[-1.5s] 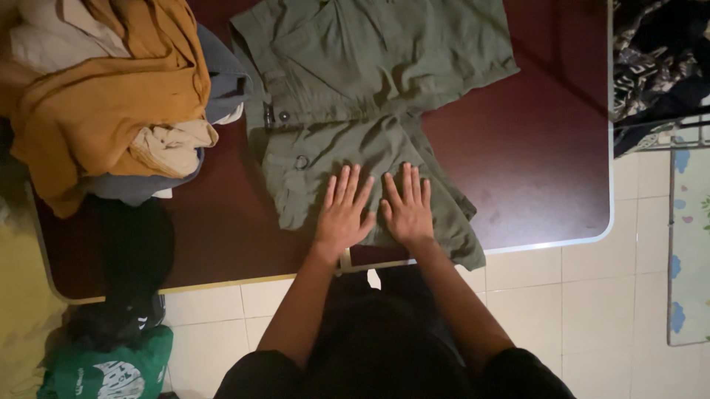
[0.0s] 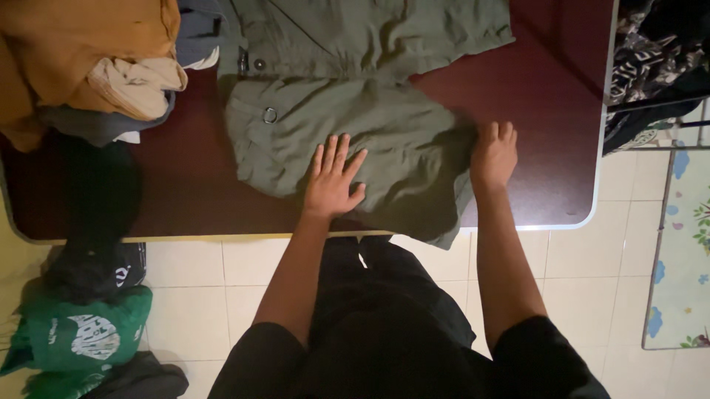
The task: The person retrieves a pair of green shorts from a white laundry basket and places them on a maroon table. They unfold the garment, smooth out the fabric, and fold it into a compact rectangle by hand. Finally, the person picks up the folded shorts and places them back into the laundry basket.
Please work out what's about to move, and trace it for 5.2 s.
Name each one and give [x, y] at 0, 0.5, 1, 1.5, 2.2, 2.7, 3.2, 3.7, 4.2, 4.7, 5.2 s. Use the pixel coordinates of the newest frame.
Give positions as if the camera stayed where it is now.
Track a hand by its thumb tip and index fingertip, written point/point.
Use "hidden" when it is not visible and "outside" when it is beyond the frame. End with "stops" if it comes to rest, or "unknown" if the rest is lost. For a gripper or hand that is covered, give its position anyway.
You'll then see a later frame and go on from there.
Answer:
olive green shorts: [361, 89] [357, 92] [364, 92] [375, 89] [359, 90] [344, 99] [335, 101] [337, 96] [340, 89] [361, 89] [364, 95]
left hand: [362, 185]/[363, 148] [361, 189]/[342, 136] [361, 188]/[344, 148] [347, 194]/[329, 155] [287, 187]/[282, 165] [251, 168]/[244, 147] [226, 181]/[228, 171] [250, 174]/[240, 165] [232, 181]/[223, 166] [301, 167]/[287, 132] [316, 212]/[305, 164]
right hand: [483, 133]/[488, 128] [414, 167]/[440, 136] [380, 197]/[399, 161] [417, 192]/[439, 157] [407, 182]/[417, 152] [274, 168]/[262, 136] [281, 171]/[273, 138] [281, 164]/[272, 133] [281, 163]/[274, 133] [410, 162]/[424, 131] [402, 198]/[415, 164]

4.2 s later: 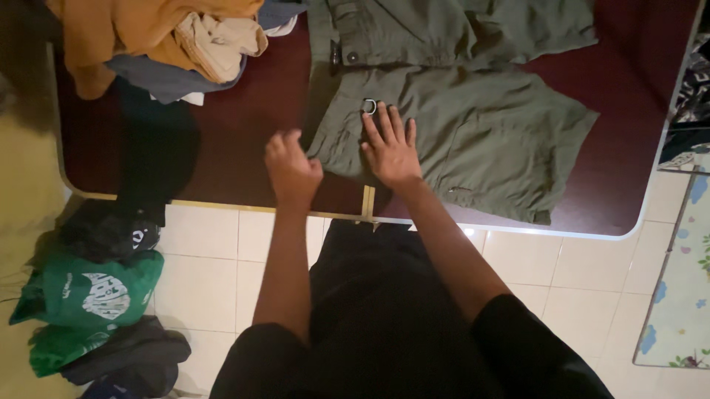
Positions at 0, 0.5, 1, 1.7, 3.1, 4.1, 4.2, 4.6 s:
olive green shorts: [448, 80] [465, 83] [467, 89] [468, 87] [515, 47] [494, 60] [493, 72] [475, 138]
left hand: [317, 157]/[311, 140] [389, 152]/[385, 115] [396, 200]/[396, 150] [361, 180]/[365, 169] [408, 25]/[416, 8] [463, 105]/[450, 69] [459, 115]/[448, 80] [447, 178]/[431, 148]
right hand: [365, 145]/[366, 114] [493, 163]/[512, 135] [480, 198]/[499, 165] [523, 222]/[527, 208] [632, 79]/[637, 67] [511, 91]/[533, 59] [511, 102]/[534, 71] [494, 169]/[518, 138]

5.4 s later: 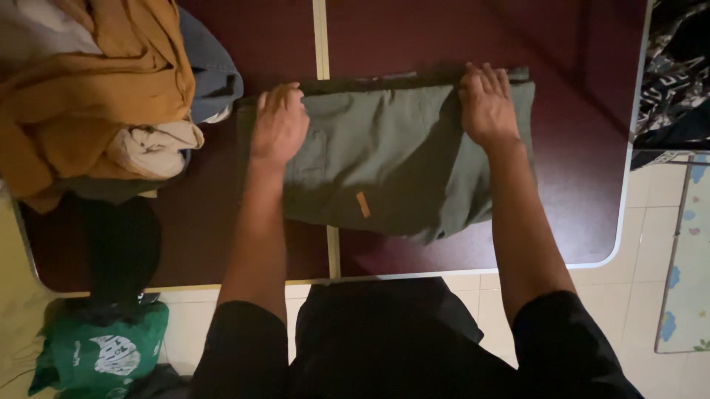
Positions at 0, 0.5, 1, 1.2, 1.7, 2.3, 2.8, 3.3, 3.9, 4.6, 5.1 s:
olive green shorts: [388, 153] [389, 159] [398, 156] [403, 157] [414, 138] [415, 151] [423, 155] [421, 151] [399, 151] [381, 154] [364, 148]
left hand: [301, 107]/[298, 93] [313, 121]/[304, 81] [389, 189]/[376, 150] [387, 190]/[373, 151] [384, 153]/[378, 126] [370, 158]/[347, 123] [369, 156]/[349, 124] [401, 154]/[383, 117] [386, 154]/[365, 118] [412, 205]/[401, 173] [423, 173]/[410, 136]
right hand: [464, 91]/[466, 81] [449, 98]/[457, 78] [420, 176]/[431, 144] [456, 169]/[476, 135] [396, 154]/[406, 117] [478, 155]/[500, 121] [483, 144]/[506, 112] [404, 154]/[410, 118] [530, 136]/[551, 110] [483, 185]/[494, 155] [492, 150]/[514, 131]

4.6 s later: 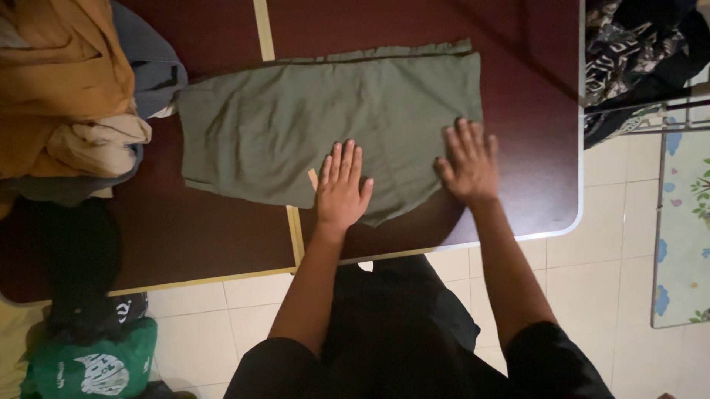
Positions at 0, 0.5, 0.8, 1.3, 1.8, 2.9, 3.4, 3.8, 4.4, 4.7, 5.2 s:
olive green shorts: [336, 130] [320, 125] [318, 120] [309, 124] [298, 127] [280, 126] [278, 133] [289, 131] [291, 138] [290, 131] [313, 156]
left hand: [370, 179]/[356, 147] [378, 147]/[362, 108] [378, 137]/[363, 99] [351, 133]/[337, 97] [320, 136]/[296, 97] [202, 149]/[193, 132] [233, 162]/[224, 119] [286, 149]/[263, 115] [274, 160]/[238, 126] [282, 135]/[268, 104] [285, 171]/[249, 140]
right hand: [440, 158]/[450, 127] [449, 124]/[471, 104] [448, 120]/[469, 100] [434, 111]/[448, 93] [357, 96]/[368, 66] [212, 142]/[211, 116] [307, 146]/[319, 110] [289, 146]/[297, 109] [331, 149]/[344, 116] [282, 135]/[284, 101] [351, 167]/[359, 133]

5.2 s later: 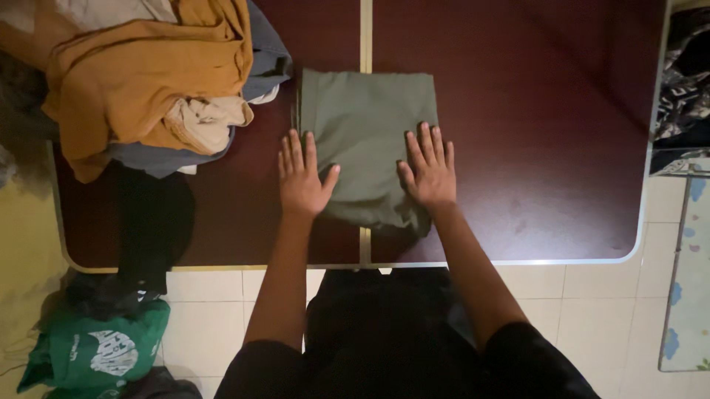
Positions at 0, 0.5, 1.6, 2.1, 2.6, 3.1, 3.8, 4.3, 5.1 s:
olive green shorts: [366, 150] [381, 160] [394, 154] [387, 141] [388, 139] [383, 136] [397, 136] [419, 139] [436, 147]
left hand: [337, 163]/[306, 129] [357, 167]/[320, 135] [365, 157]/[354, 131] [360, 147]/[345, 119] [357, 142]/[341, 112] [352, 139]/[338, 105] [363, 143]/[347, 110] [386, 146]/[371, 114] [400, 152]/[385, 120]
right hand: [402, 163]/[412, 131] [426, 160]/[459, 133] [434, 152]/[448, 122] [435, 136]/[446, 103] [434, 130]/[447, 98] [431, 131]/[446, 102] [444, 129]/[457, 99] [468, 129]/[481, 98] [484, 136]/[497, 107]

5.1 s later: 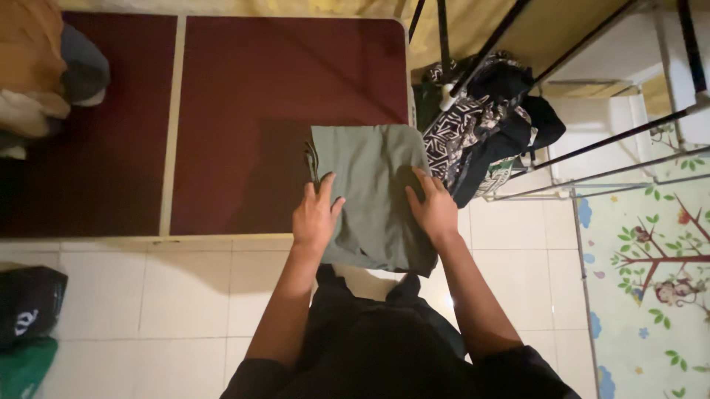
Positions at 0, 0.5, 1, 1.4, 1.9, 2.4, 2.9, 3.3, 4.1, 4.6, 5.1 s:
olive green shorts: [371, 197] [377, 198] [375, 198] [375, 197] [389, 195] [408, 186] [434, 187] [473, 180] [530, 172] [580, 180] [605, 168]
left hand: [342, 201]/[329, 175] [349, 201]/[335, 176] [350, 202]/[337, 177] [350, 201]/[340, 175] [362, 198]/[351, 173] [379, 196]/[365, 171] [403, 194]/[390, 168] [440, 186]/[428, 157] [495, 182]/[481, 154] [542, 186]/[533, 157] [568, 173]/[560, 144]
right hand: [407, 189]/[415, 167] [414, 187]/[418, 164] [414, 191]/[420, 169] [416, 194]/[423, 174] [429, 188]/[437, 167] [447, 183]/[452, 160] [470, 181]/[476, 159] [514, 173]/[522, 151] [574, 161]/[579, 139] [624, 175]/[633, 150] [649, 166]/[664, 142]

